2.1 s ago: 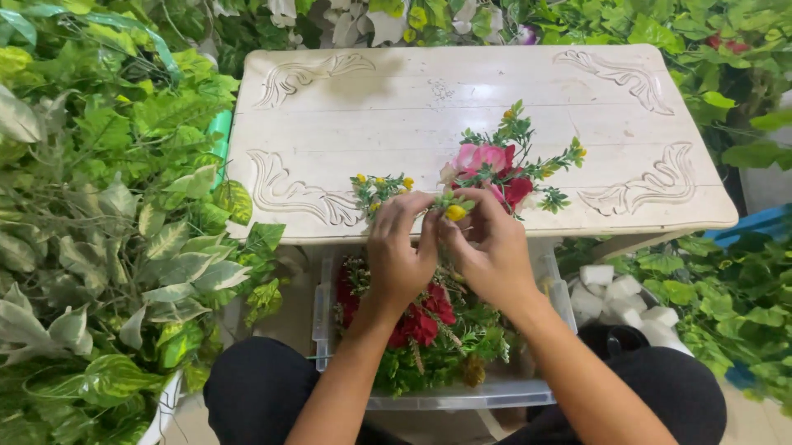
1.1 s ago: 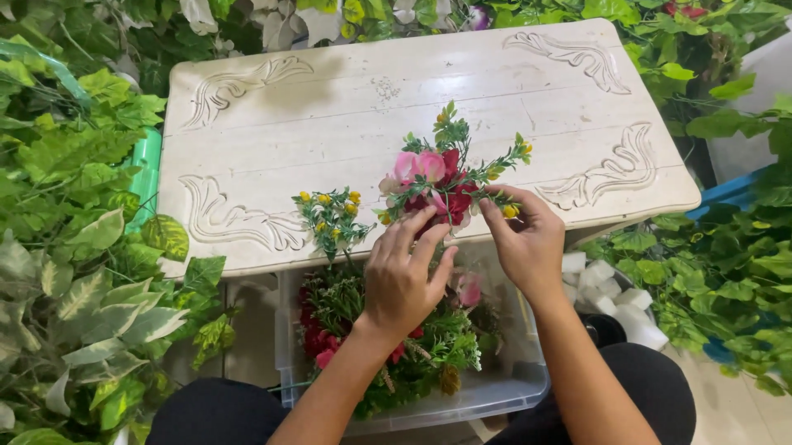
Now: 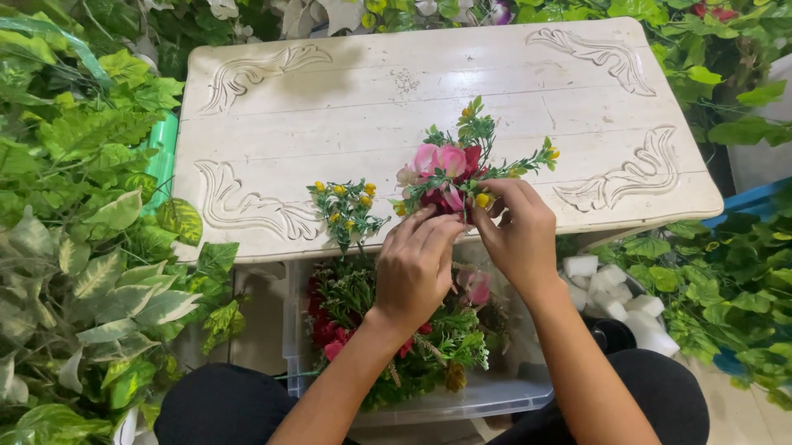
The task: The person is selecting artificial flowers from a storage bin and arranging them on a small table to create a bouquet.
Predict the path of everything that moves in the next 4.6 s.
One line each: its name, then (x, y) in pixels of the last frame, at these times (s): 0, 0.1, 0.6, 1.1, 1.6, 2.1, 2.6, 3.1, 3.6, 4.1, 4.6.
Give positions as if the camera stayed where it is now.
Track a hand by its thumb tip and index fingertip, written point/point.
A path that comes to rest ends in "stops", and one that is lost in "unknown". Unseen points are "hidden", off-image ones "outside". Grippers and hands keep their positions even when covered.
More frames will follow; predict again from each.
small yellow bud sprig: hidden hidden hidden hidden hidden hidden hidden (355, 228) (368, 235) (488, 233) (477, 225)
left hand: (450, 236)/(465, 226) (448, 236)/(463, 226) (449, 233)/(464, 225) (450, 232)/(467, 224) (455, 229)/(463, 222) (437, 233)/(438, 216) (333, 243)/(318, 216) (349, 243)/(339, 219) (346, 223)/(345, 209) (411, 227)/(417, 216) (438, 226)/(441, 199)
right hand: (478, 197)/(481, 185) (483, 199)/(479, 182) (479, 194)/(477, 179) (472, 194)/(473, 181) (474, 197)/(482, 173) (485, 196)/(490, 175) (364, 268)/(355, 234) (378, 238)/(367, 212) (374, 244)/(370, 221) (483, 232)/(490, 225) (480, 222)/(476, 215)

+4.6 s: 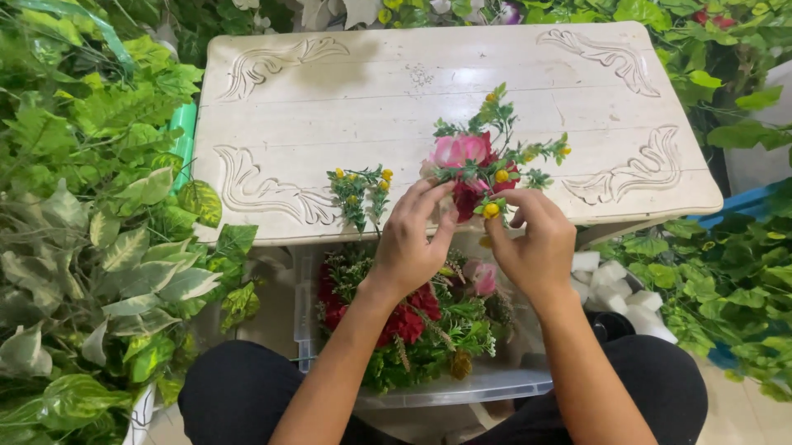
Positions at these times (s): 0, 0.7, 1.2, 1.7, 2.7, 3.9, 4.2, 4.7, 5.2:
pink and red flower bouquet: (473, 167) (471, 159) (469, 160) (469, 157) (466, 156) (463, 149) (458, 149) (460, 150) (467, 150)
small yellow bud sprig: (501, 176) (501, 164) (498, 164) (499, 161) (498, 160) (492, 155) stops
small yellow bud sprig: (491, 209) (489, 215) (497, 213) (484, 197) (477, 185) (472, 189) (469, 188) (459, 200) (465, 200)
left hand: (453, 210)/(456, 184) (472, 217)/(476, 194) (466, 217)/(469, 203) (466, 219)/(465, 209) (460, 210)/(455, 202) (459, 208)/(456, 209) (457, 213)/(454, 204) (449, 208)/(441, 214) (448, 218)/(445, 209)
right hand: (494, 207)/(492, 199) (490, 206)/(488, 202) (499, 205)/(498, 196) (487, 190)/(488, 186) (480, 178)/(484, 182) (472, 190)/(477, 181) (469, 192)/(482, 182) (466, 201)/(471, 183) (465, 207)/(483, 184)

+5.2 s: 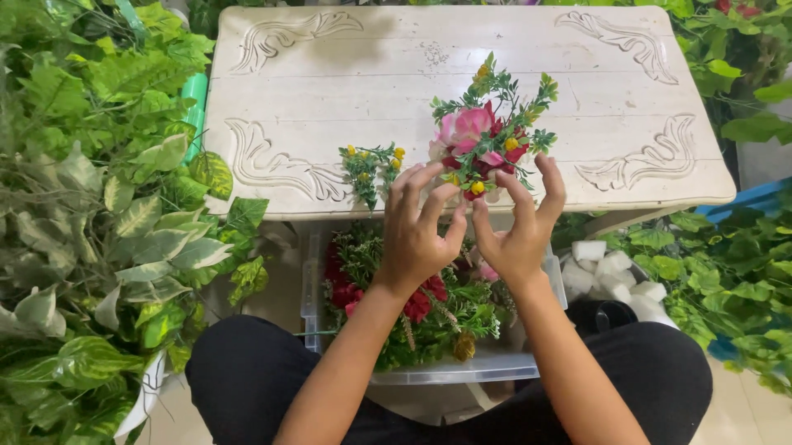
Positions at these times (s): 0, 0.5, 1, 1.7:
left hand: (460, 204)/(457, 195) (345, 195)/(330, 173) (351, 202)/(351, 174) (367, 192)/(368, 150)
right hand: (478, 193)/(498, 170) (395, 236)/(386, 223) (366, 186)/(382, 171) (385, 188)/(395, 189)

